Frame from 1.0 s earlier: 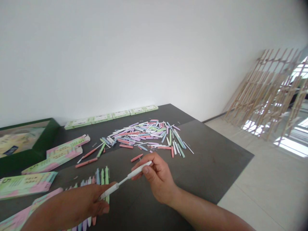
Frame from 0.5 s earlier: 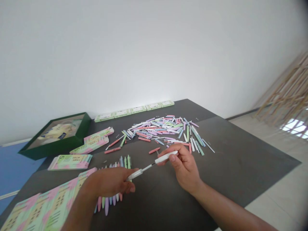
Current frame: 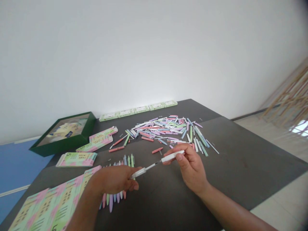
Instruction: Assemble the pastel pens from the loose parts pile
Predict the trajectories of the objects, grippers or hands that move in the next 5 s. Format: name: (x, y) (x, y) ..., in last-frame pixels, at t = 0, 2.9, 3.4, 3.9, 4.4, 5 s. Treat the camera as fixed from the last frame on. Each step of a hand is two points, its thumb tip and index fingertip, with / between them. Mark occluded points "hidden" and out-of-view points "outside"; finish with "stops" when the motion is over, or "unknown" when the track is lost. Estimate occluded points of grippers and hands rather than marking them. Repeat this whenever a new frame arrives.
white pen body with exposed refill: (141, 172) (130, 169) (131, 168) (132, 167) (134, 164) (136, 165)
white pen barrel: hidden hidden (184, 133) (174, 139) (170, 141) (185, 130)
left hand: (136, 186)/(135, 187) (129, 180)/(127, 184) unknown
right hand: (178, 155)/(174, 153) (187, 136)/(187, 136) (184, 129)/(183, 132) (178, 136)/(176, 134) (174, 138)/(174, 136) (187, 128)/(186, 127)

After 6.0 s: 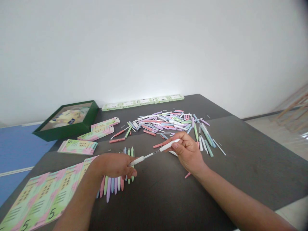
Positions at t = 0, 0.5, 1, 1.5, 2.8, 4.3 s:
white pen body with exposed refill: (139, 160) (141, 161) (144, 163) (144, 164) (143, 167) (139, 164)
white pen barrel: (169, 145) (165, 150) (159, 156) (158, 158) (157, 162) (173, 148)
left hand: (135, 174)/(133, 176) (136, 176)/(134, 178) (138, 179)/(137, 179) (137, 179)/(138, 178) (138, 183)/(140, 177) (132, 179)/(135, 180)
right hand: (174, 144)/(174, 141) (169, 150)/(169, 146) (163, 156)/(164, 151) (161, 159)/(162, 155) (158, 161)/(162, 167) (178, 148)/(175, 146)

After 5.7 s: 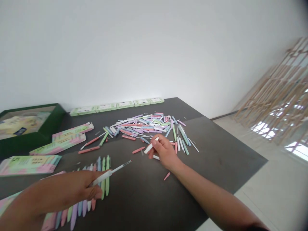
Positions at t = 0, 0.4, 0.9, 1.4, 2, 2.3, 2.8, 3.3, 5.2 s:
white pen barrel: (151, 146) (145, 154) (144, 155) (142, 158) (142, 158) (144, 152) (141, 160) (143, 157) (152, 142)
left hand: (99, 192)/(94, 199) (99, 195)/(99, 201) (100, 195)/(99, 202) (100, 195)/(98, 198) (100, 195)/(99, 200) (101, 194)/(99, 200) (101, 196)/(101, 201) (100, 196)/(103, 199) (102, 193)/(97, 202)
right hand: (153, 142)/(152, 145) (143, 157)/(142, 156) (144, 155)/(143, 156) (141, 162)/(142, 162) (142, 159)/(140, 160) (144, 155)/(143, 153) (144, 162)/(142, 159) (144, 160)/(140, 158) (150, 146)/(148, 145)

